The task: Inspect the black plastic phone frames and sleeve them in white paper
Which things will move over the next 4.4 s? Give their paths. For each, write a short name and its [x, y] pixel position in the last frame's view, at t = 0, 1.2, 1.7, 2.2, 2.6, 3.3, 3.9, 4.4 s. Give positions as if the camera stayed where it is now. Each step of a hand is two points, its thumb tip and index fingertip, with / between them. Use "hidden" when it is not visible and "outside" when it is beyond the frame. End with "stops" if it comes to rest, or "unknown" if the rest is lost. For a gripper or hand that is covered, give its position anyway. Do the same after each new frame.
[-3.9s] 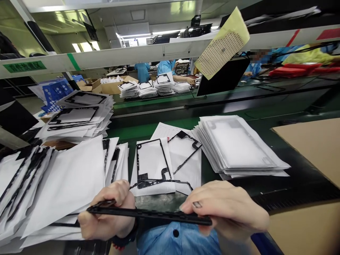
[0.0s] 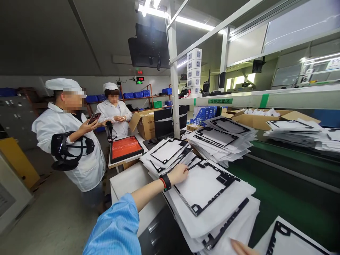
white paper sleeve: hidden hidden [266, 208] [208, 193] [205, 189] stops

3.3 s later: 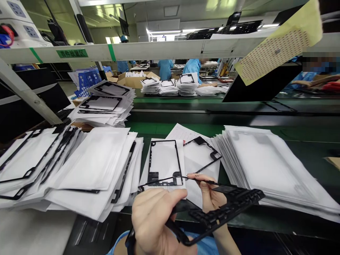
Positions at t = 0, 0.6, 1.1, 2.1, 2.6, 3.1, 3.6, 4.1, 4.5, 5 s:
black plastic frame: [199, 205] [191, 200] [194, 207] [169, 207] [165, 196] [190, 162] [200, 177] [205, 185] [208, 184] [192, 183]
left hand: [176, 205]/[186, 193] [184, 204]/[181, 186] [212, 228]/[178, 193] [96, 177]/[123, 178] [127, 161]/[131, 157] [154, 162]/[154, 174] [149, 172]/[144, 168] [153, 184]/[152, 179] [152, 181]/[149, 177] [190, 186]/[200, 183]
right hand: [202, 181]/[193, 179] [225, 196]/[208, 191] [226, 200]/[208, 199] [235, 244]/[234, 228] [216, 220]/[208, 237] [223, 171]/[221, 185] [249, 184]/[246, 179] [246, 184]/[235, 173] [251, 188]/[238, 176] [257, 175]/[242, 177]

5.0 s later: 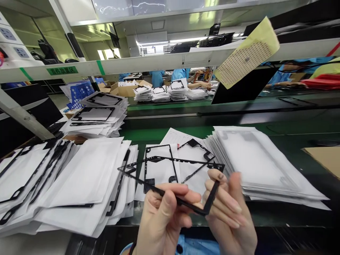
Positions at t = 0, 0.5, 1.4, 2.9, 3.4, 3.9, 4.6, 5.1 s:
black plastic frame: [173, 183] [161, 178] [180, 158] [93, 152] [86, 169] [81, 170] hidden hidden
black plastic frame: hidden hidden hidden hidden hidden [187, 164] [193, 172] [191, 196]
white paper sleeve: [258, 160] [258, 160] [258, 160] [258, 160] [258, 160] [172, 168] [84, 173] [81, 179]
left hand: [172, 186]/[181, 182] [136, 180]/[165, 158] [155, 162]/[157, 171] [60, 162]/[71, 178] [80, 158]/[78, 154] [150, 172]/[151, 163] [80, 161]/[74, 161] [144, 213]/[159, 173]
right hand: [234, 170]/[221, 173] [209, 173]/[218, 181] [191, 195]/[182, 202] unknown

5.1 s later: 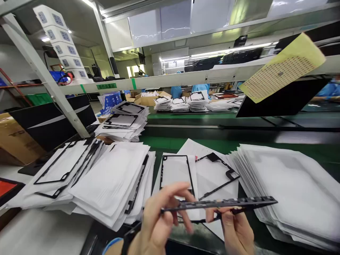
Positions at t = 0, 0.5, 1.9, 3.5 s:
black plastic frame: [212, 209] [226, 232] [192, 220] [212, 211]
left hand: [169, 211]/[182, 179] [190, 247]/[204, 215] [199, 225]/[202, 200] [175, 194]/[178, 177]
right hand: [227, 208]/[218, 211] [217, 207]/[213, 206] [229, 221]/[215, 216] [251, 242]/[236, 231]

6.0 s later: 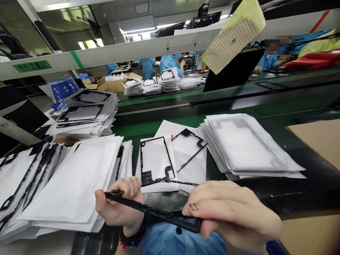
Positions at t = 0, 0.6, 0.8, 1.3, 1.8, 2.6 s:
black plastic frame: [157, 198] [162, 198] [159, 171] [160, 167] [145, 176] [167, 179]
left hand: [83, 195]/[122, 200] [101, 176]/[124, 187] [137, 138]/[143, 148] [148, 188]/[154, 173] [129, 183]/[127, 178] [144, 143]/[143, 157]
right hand: [198, 232]/[187, 213] [199, 232]/[187, 232] [189, 161]/[193, 181] [205, 141]/[203, 152] [214, 154]/[204, 155] [200, 165]/[182, 165]

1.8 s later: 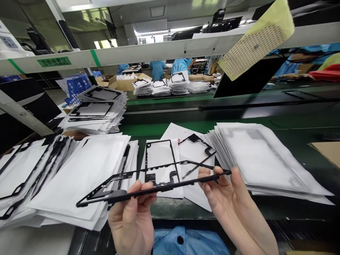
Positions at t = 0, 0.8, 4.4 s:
black plastic frame: [157, 183] [175, 187] hidden
left hand: [143, 190]/[139, 182] [153, 146]/[152, 161] [144, 203]/[144, 169]
right hand: [233, 167]/[221, 167] [211, 175]/[190, 173] [243, 191]/[231, 193]

